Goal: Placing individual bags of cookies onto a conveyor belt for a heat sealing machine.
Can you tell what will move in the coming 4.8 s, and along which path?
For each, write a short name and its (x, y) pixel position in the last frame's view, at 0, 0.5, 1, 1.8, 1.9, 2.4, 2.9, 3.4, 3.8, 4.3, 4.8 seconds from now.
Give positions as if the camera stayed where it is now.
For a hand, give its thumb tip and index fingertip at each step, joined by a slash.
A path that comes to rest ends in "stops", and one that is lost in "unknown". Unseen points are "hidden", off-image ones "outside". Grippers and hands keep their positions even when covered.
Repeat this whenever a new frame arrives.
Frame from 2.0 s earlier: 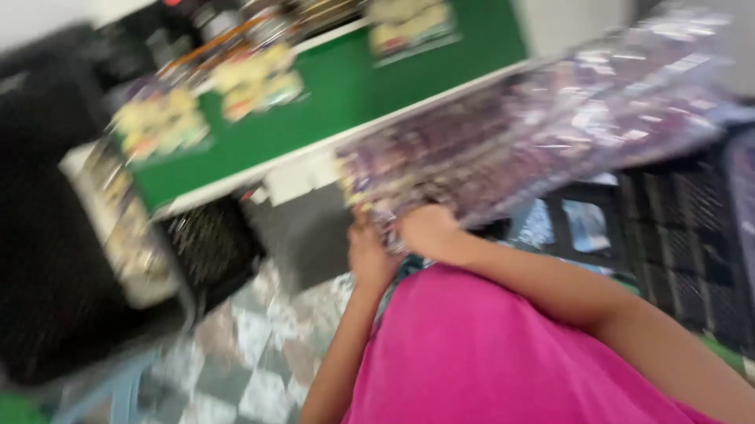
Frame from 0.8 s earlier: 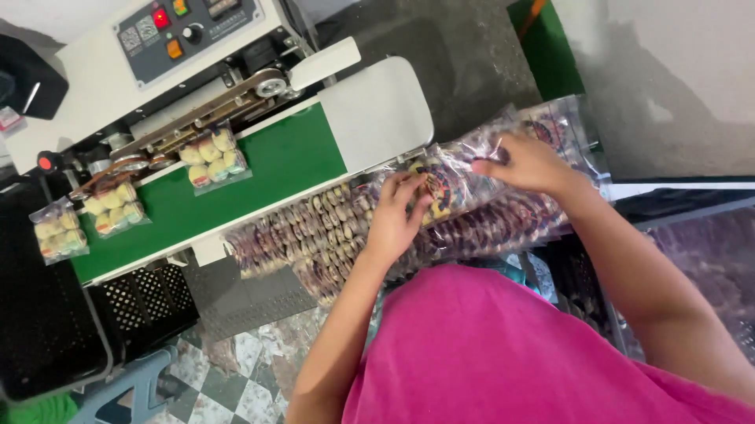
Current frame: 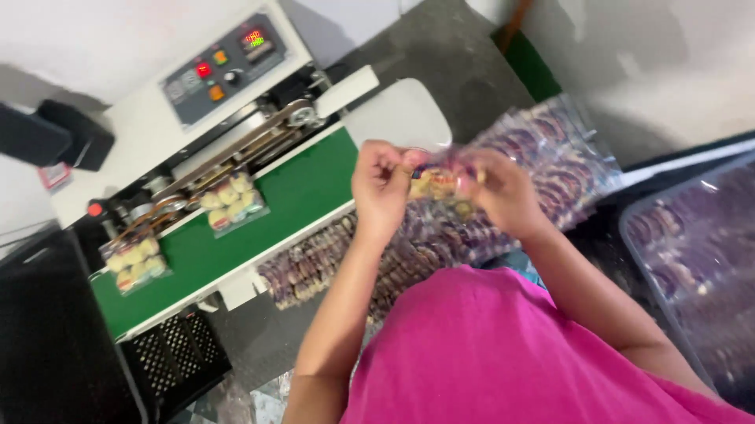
clear bag of yellow cookies: (436, 183) (329, 179) (324, 138) (301, 142) stops
clear bag of yellow cookies: hidden hidden (443, 186) (443, 186) (443, 186) (472, 189) (423, 183) (376, 158) (373, 136) (336, 133) (321, 141)
clear bag of yellow cookies: hidden hidden hidden hidden hidden hidden hidden (462, 196) (462, 196) (468, 188) (474, 180)
left hand: (410, 154)/(398, 161) (316, 173)/(313, 162) (326, 153)/(321, 154) (296, 181)/(288, 188) (298, 180)/(288, 188) (322, 196)/(320, 197) (387, 163)/(387, 178) (350, 172)/(339, 156) (328, 129)/(320, 140) (304, 199)/(303, 200) (339, 200)/(332, 199)
right hand: (457, 180)/(469, 170) (375, 146)/(385, 144) (367, 118)/(367, 118) (411, 123)/(420, 123) (439, 152)/(450, 151) (485, 202)/(493, 196) (443, 154)/(451, 152) (395, 152)/(391, 134) (379, 92)/(382, 95) (348, 90)/(355, 86) (495, 192)/(514, 177)

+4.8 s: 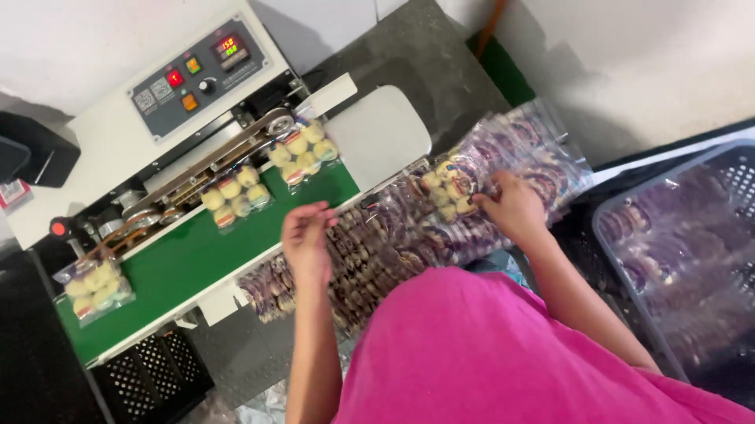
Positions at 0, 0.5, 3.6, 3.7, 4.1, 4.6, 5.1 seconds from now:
clear bag of yellow cookies: (454, 186) (416, 224) (227, 201) stops
clear bag of yellow cookies: hidden hidden (444, 199) (444, 199) (434, 217) (355, 194) (335, 143)
left hand: (321, 212)/(314, 210) (387, 209)/(394, 211) (383, 225)/(387, 215) (397, 215)/(396, 205) (404, 201)/(406, 193) (311, 184)/(305, 187) (313, 152)/(310, 149)
right hand: (475, 198)/(492, 182) (421, 182)/(430, 168) unknown

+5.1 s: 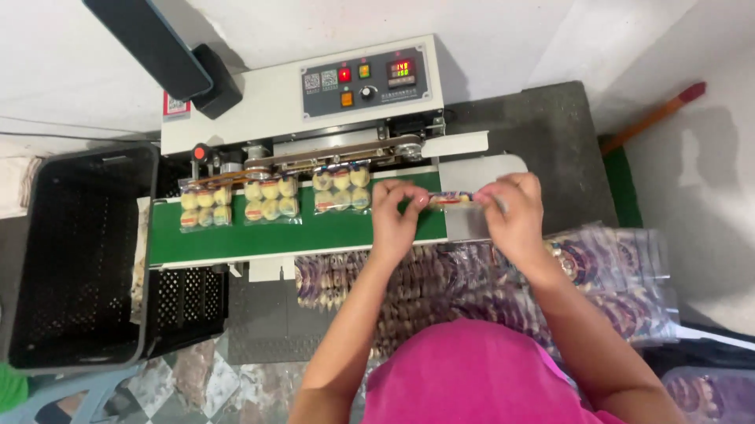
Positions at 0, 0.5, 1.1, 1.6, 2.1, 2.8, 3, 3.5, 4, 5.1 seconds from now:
clear bag of yellow cookies: (452, 199) (442, 170) (296, 199) stops
clear bag of yellow cookies: hidden hidden (556, 264) (577, 272) (487, 253) (462, 184) (464, 177) (429, 168) (346, 186) (346, 186)
clear bag of yellow cookies: hidden hidden hidden hidden (572, 257) (572, 257) (572, 257) (567, 260) (561, 263) (483, 244)
left hand: (425, 195)/(424, 192) (403, 180)/(393, 179) (381, 200)/(373, 202) (412, 230)/(413, 232) (460, 226)/(444, 234) (428, 186)/(427, 185) (428, 163)/(417, 167) (393, 222)/(392, 224) (460, 264)/(461, 265) (457, 220)/(452, 224)
right hand: (477, 192)/(480, 191) (469, 138)/(474, 141) (587, 262)/(608, 255) (586, 272)/(594, 274) (513, 227)/(520, 229) (485, 176)/(488, 173) (488, 150)/(488, 154) (476, 146)/(481, 148) (604, 283)/(617, 273) (516, 225)/(523, 223)

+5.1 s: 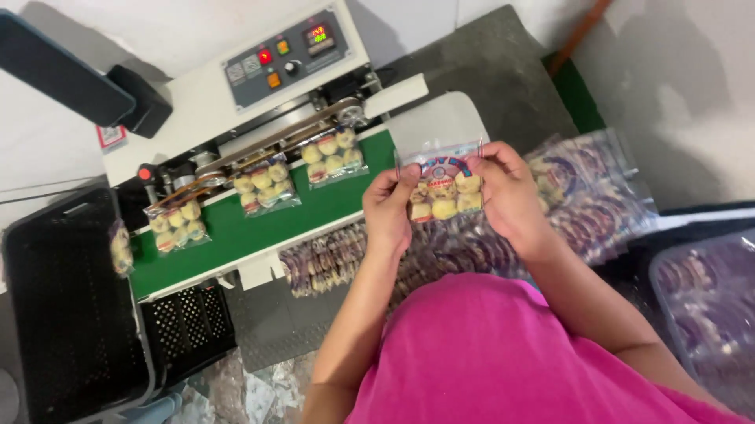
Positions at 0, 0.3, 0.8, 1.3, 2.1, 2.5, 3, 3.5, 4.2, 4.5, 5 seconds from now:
clear bag of yellow cookies: (444, 188) (421, 167) (414, 143) (378, 130) (326, 160) stops
clear bag of yellow cookies: (550, 179) (550, 179) (550, 179) (550, 179) (550, 179) (578, 181) (450, 279) outside (428, 375) (441, 224) (385, 136)
left hand: (412, 172)/(409, 178) (383, 164)/(378, 157) (382, 133)/(371, 137) (346, 172)/(345, 177) (346, 189)/(342, 191) (447, 219)/(459, 219) (453, 279)/(438, 265) outside (392, 368)/(393, 363) (404, 218)/(399, 216) (351, 158)/(342, 161)
right hand: (468, 161)/(474, 157) (447, 144)/(437, 139) (432, 110)/(433, 109) (391, 89)/(398, 91) (575, 188)/(586, 186) (587, 182)/(596, 182) (457, 258)/(465, 241) outside/(433, 420) (443, 334)/(439, 325) (459, 188)/(460, 191) (401, 97)/(404, 99)

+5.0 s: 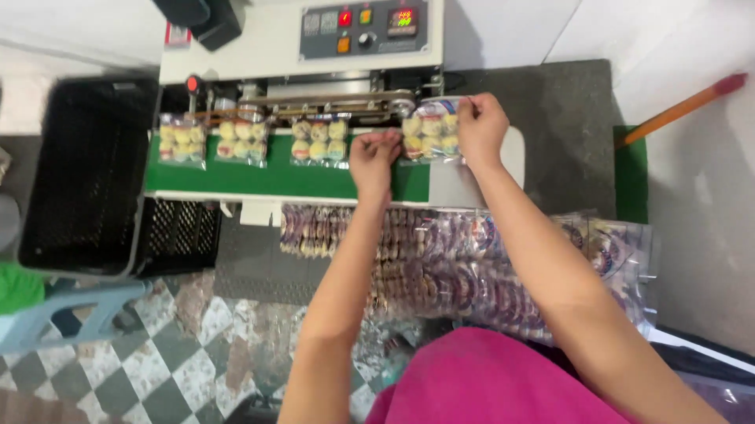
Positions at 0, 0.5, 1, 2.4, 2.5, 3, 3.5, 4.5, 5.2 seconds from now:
clear bag of yellow cookies: (432, 132) (359, 136) stops
clear bag of yellow cookies: hidden hidden (225, 240) (466, 240) (464, 230) (425, 166) (434, 129) (343, 117) (343, 117)
clear bag of yellow cookies: hidden hidden hidden hidden (440, 247) (440, 247) (440, 247) (455, 241) (436, 192)
left hand: (391, 139)/(381, 139) (265, 262)/(252, 232) (295, 260)/(265, 216) (434, 202)/(414, 202) (429, 191)/(415, 195) (394, 166)/(397, 153) (418, 123)/(409, 123) (444, 213)/(443, 209) (419, 165)/(404, 165)
right hand: (464, 100)/(467, 103) (344, 206)/(347, 201) (263, 228)/(290, 232) (477, 223)/(479, 217) (484, 191)/(482, 200) (452, 167)/(451, 155) (479, 121)/(479, 122) (500, 225)/(506, 220) (478, 167)/(495, 174)

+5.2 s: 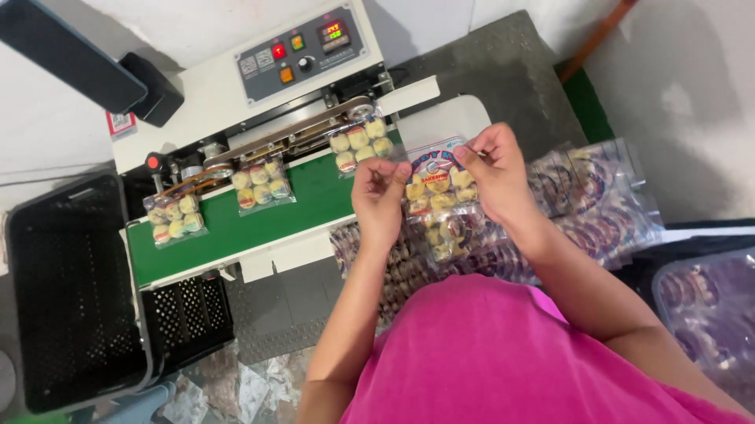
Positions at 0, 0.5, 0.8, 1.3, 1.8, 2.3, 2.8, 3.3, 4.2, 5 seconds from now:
clear bag of yellow cookies: (439, 180) (419, 144) (417, 122) (383, 116) (380, 154) stops
clear bag of yellow cookies: (454, 236) (454, 236) (454, 236) (454, 236) (479, 222) (456, 215) (426, 178) (412, 127) (372, 141) (372, 141)
clear bag of yellow cookies: hidden hidden hidden hidden hidden hidden (462, 224) (462, 224) (491, 215) (444, 183)
left hand: (409, 164)/(395, 169) (395, 154)/(392, 151) (385, 121)/(374, 128) (446, 209)/(452, 196) (462, 215)/(459, 202) (427, 181)/(407, 185) (396, 184)/(392, 167) (379, 127)/(370, 129) (478, 197)/(476, 193) (428, 166)/(419, 167)
right hand: (461, 147)/(479, 148) (444, 138)/(443, 133) (443, 91)/(445, 96) (421, 92)/(430, 101) (518, 211)/(520, 209) (483, 199)/(483, 191) (446, 175)/(447, 155) (437, 93)/(439, 99) (522, 214)/(525, 211) (472, 142)/(479, 140)

